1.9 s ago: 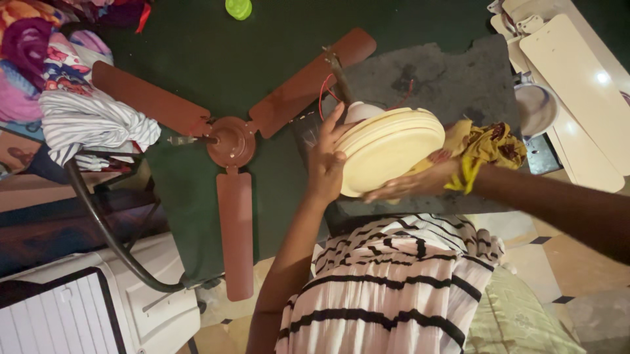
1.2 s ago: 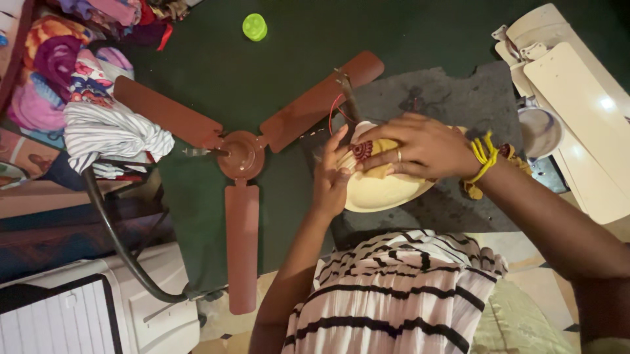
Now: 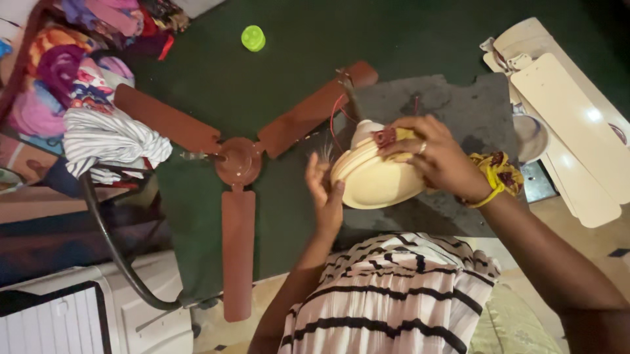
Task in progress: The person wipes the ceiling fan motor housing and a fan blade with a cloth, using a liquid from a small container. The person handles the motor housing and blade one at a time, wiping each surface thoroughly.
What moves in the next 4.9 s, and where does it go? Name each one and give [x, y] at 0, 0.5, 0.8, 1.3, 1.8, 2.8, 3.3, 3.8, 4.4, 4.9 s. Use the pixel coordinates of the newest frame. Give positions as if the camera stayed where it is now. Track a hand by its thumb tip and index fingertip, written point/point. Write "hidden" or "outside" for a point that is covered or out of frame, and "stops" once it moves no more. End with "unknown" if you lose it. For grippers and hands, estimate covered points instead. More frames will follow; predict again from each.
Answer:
cream ceiling fan motor housing with downrod: [377, 170] [378, 170] [370, 163] [364, 173] [368, 180] [363, 179] [377, 170] [367, 187] [370, 169] [365, 182]
yellow cloth with maroon circles: [399, 144] [436, 173] [426, 169] [415, 166] [395, 146] [381, 154] [436, 161] [389, 171] [415, 184] [364, 146]
left hand: [347, 179]/[317, 150] [358, 172]/[336, 131] [310, 177]/[325, 130] [350, 181]/[315, 142] [358, 191]/[320, 161] [319, 173]/[319, 141] [305, 177]/[323, 139] [332, 179]/[314, 140] [353, 182]/[313, 144] [360, 183]/[327, 139]
right hand: [412, 161]/[385, 152] [397, 205]/[400, 181] [367, 207]/[336, 205] [401, 174]/[397, 147] [393, 167]/[362, 160] [372, 183]/[360, 164] [416, 239]/[391, 226] [360, 178]/[343, 161] [421, 166]/[419, 149] [375, 163]/[361, 147]

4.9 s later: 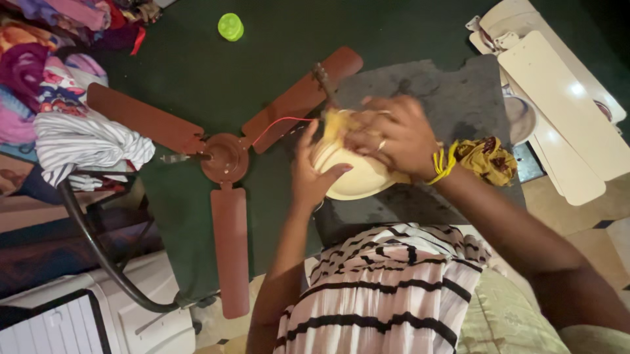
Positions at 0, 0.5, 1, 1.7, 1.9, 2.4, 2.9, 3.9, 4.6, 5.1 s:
cream ceiling fan motor housing with downrod: [356, 167] [366, 147] [370, 147] [364, 183] [362, 184] [355, 183] [322, 146] [265, 138] stops
yellow cloth with maroon circles: [349, 133] [345, 185] [440, 127] [440, 127] [440, 127] [440, 127] [440, 127] [502, 180] [449, 164] [449, 164]
crumpled dark yellow patterned cloth: [486, 160] [486, 160] [486, 160] [486, 160] [486, 160] [428, 146] [413, 125] [488, 184] [436, 153] [436, 153]
dark gray mat: [415, 135] [415, 135] [415, 135] [415, 135] [415, 135] [374, 139] [368, 148] [313, 138] stops
left hand: [351, 169]/[314, 125] [327, 159]/[308, 123] [371, 176]/[332, 127] [368, 233]/[395, 243] [372, 238]/[349, 219] [346, 177]/[348, 173] [304, 131]/[310, 129] [420, 189]/[415, 180] [474, 135]/[473, 127] [455, 154]/[451, 148]
right hand: [365, 148]/[349, 132] [368, 192]/[351, 182] [447, 121]/[453, 100] [403, 193]/[390, 168] [422, 168]/[431, 148] [418, 102]/[425, 74] [411, 121]/[413, 102] [502, 176]/[512, 179] [511, 163]/[517, 160] [528, 143]/[568, 119]

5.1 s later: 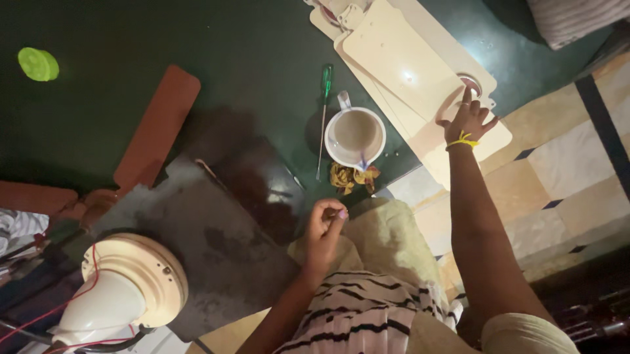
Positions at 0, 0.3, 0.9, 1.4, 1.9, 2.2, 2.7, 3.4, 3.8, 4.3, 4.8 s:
crumpled dark yellow patterned cloth: [342, 178] [342, 178] [342, 178] [342, 178] [342, 168] [340, 174] [354, 119] [352, 133] [352, 132] [352, 124] [351, 118]
cream fan blade: [421, 81] [417, 81] [402, 95] [236, 307] outside outside [163, 348] outside outside outside [188, 335]
left hand: [343, 215]/[339, 209] [345, 212]/[341, 206] [301, 211]/[285, 197] [177, 345]/[150, 297] [207, 353]/[195, 307] [204, 328]/[192, 284] [215, 324]/[206, 285] [207, 339]/[191, 313] [215, 344]/[202, 313] outside/[190, 331] outside
right hand: [435, 123]/[470, 89] [445, 119]/[468, 88] [446, 147]/[453, 135] [329, 203]/[328, 201] [343, 184]/[344, 170] [352, 175]/[357, 171] [353, 136]/[349, 127] [351, 124]/[350, 112] [342, 128]/[343, 113] [341, 100]/[347, 117] [335, 107]/[339, 107]

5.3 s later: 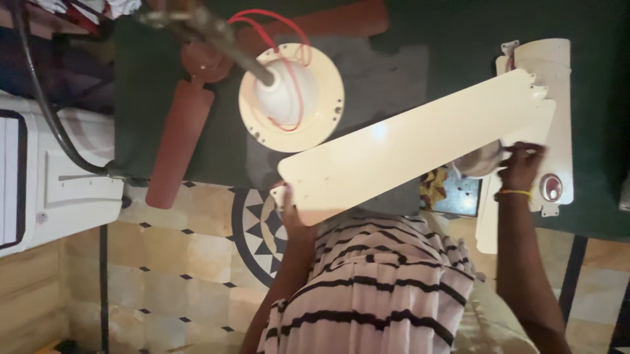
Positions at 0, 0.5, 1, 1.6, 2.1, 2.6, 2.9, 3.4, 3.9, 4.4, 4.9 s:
crumpled dark yellow patterned cloth: [514, 152] [387, 148] [352, 159] [327, 181] [411, 154] [410, 135] [323, 178] [314, 182] [380, 171] [363, 184] [362, 172]
cream fan blade: [408, 143] [437, 137] [451, 141] [450, 149] [444, 145] [448, 139] [446, 142] [448, 146] [445, 142] [440, 138] [440, 138]
left hand: [287, 187]/[290, 180] [312, 193]/[302, 176] [326, 191]/[323, 182] [330, 190]/[328, 182] [323, 188]/[323, 182] [326, 195]/[323, 177] [333, 203]/[322, 176] [334, 203]/[319, 179] [318, 196]/[307, 182] [350, 183]/[349, 173] [330, 170]/[331, 166]
right hand: [521, 140]/[526, 142] [386, 161]/[384, 144] [364, 166]/[355, 156] [332, 189]/[322, 178] [424, 166]/[420, 151] [418, 144]/[415, 130] [332, 192]/[318, 181] [326, 199]/[314, 190] [389, 175]/[392, 166] [374, 168]/[378, 165] [397, 169]/[402, 169]

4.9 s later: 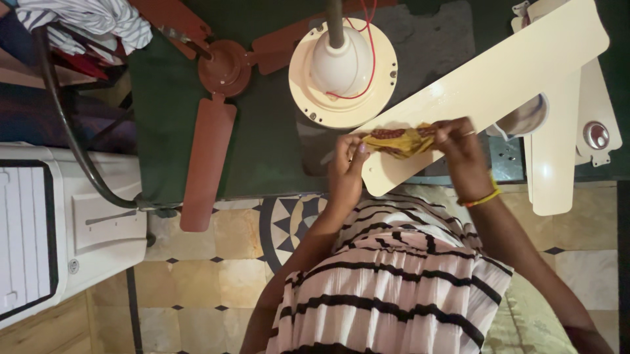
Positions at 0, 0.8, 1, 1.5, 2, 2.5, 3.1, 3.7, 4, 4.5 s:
crumpled dark yellow patterned cloth: [399, 142] [378, 140] [479, 83] [425, 140] [397, 128] [434, 82] [539, 16] [436, 108] [487, 19] [492, 9]
cream fan blade: [480, 94] [489, 98] [483, 101] [475, 94] [436, 94] [431, 90] [436, 93] [436, 91] [434, 88] [428, 93]
left hand: [365, 146]/[363, 142] [390, 193]/[363, 133] [387, 193]/[360, 133] [383, 190]/[361, 133] [397, 170]/[390, 105] [394, 166]/[379, 98] [397, 167]/[378, 99] stops
right hand: [435, 134]/[439, 133] [395, 162]/[383, 149] [473, 104]/[468, 83] [433, 149]/[420, 140] [394, 153]/[389, 141] [430, 113]/[422, 89] [531, 49]/[534, 24] [449, 122]/[436, 112] [478, 57]/[477, 32] [496, 38]/[497, 24]

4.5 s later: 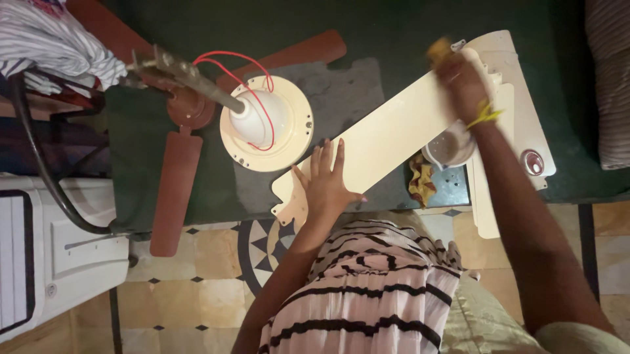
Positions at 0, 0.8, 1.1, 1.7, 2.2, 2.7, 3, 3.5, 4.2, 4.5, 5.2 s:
crumpled dark yellow patterned cloth: [440, 52] [364, 133] [298, 187] [391, 149] [409, 136] [375, 130] [377, 132] [313, 200] [366, 190] [325, 217] [363, 163]
cream fan blade: [384, 134] [404, 131] [401, 142] [402, 141] [403, 156] [400, 143] [407, 144] [412, 153] [414, 153] [419, 146] [421, 119]
left hand: [366, 201]/[341, 140] [340, 226]/[291, 186] [340, 223]/[289, 195] [334, 226]/[309, 198] [304, 209]/[305, 205] [304, 196]/[290, 184] [316, 238]/[294, 207] [326, 242]/[312, 213] [328, 237]/[318, 213] [326, 235]/[314, 211] [379, 207]/[352, 156]
right hand: [446, 77]/[446, 65] [360, 160]/[357, 142] [315, 208]/[298, 192] [402, 167]/[391, 156] [419, 149]/[410, 140] [381, 145]/[378, 133] [378, 150]/[375, 141] [329, 206]/[317, 203] [374, 208]/[360, 200] [351, 229]/[334, 222] [379, 188]/[367, 169]

